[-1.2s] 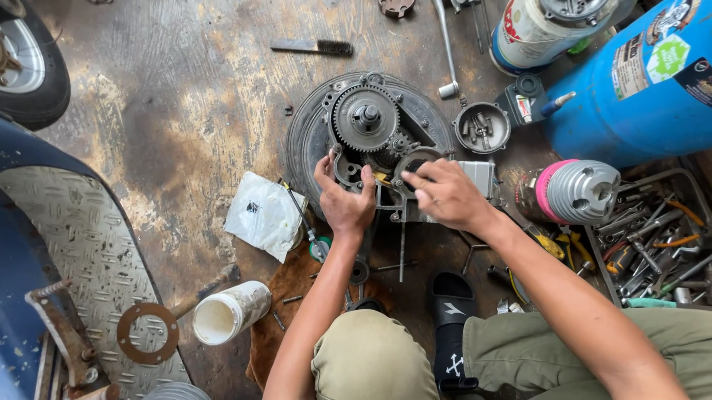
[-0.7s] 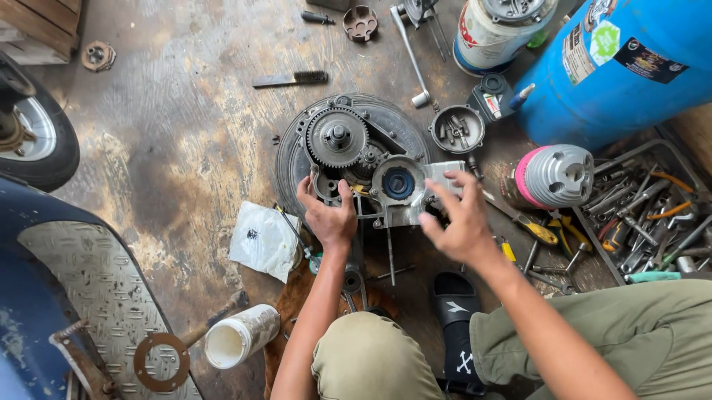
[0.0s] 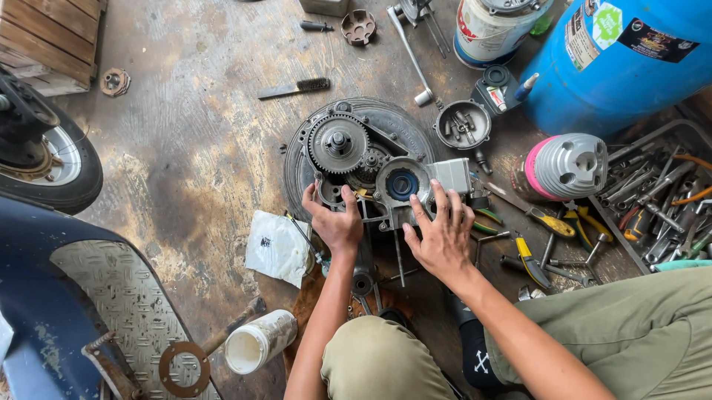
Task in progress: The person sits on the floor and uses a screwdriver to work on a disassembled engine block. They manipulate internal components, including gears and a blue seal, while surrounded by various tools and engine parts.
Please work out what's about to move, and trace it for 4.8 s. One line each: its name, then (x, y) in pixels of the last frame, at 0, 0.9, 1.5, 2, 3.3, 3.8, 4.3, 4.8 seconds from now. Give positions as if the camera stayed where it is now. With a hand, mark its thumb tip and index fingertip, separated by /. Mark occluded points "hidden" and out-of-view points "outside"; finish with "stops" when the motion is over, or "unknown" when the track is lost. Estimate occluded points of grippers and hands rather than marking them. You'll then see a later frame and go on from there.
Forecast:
right hand: (406, 224)/(413, 199) (406, 224)/(410, 200) (407, 222)/(415, 198) (409, 223)/(413, 197) (410, 221)/(414, 195) (407, 223)/(406, 204) (406, 227)/(400, 203) (412, 228)/(394, 204)

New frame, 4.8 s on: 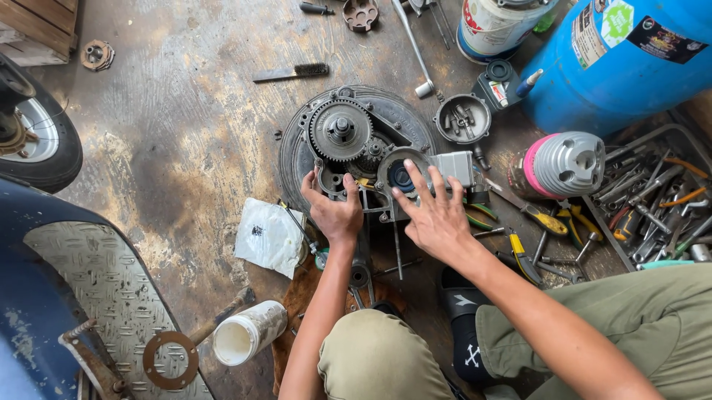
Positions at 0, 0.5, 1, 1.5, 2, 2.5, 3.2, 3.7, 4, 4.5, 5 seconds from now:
right hand: (415, 218)/(396, 193) (417, 213)/(395, 186) (409, 209)/(393, 164) (406, 209)/(409, 159) (411, 207)/(421, 169) (412, 212)/(421, 181) (409, 223)/(418, 187) (414, 219)/(420, 189) (417, 217)/(421, 187) (427, 214)/(434, 183) (419, 214)/(423, 182)

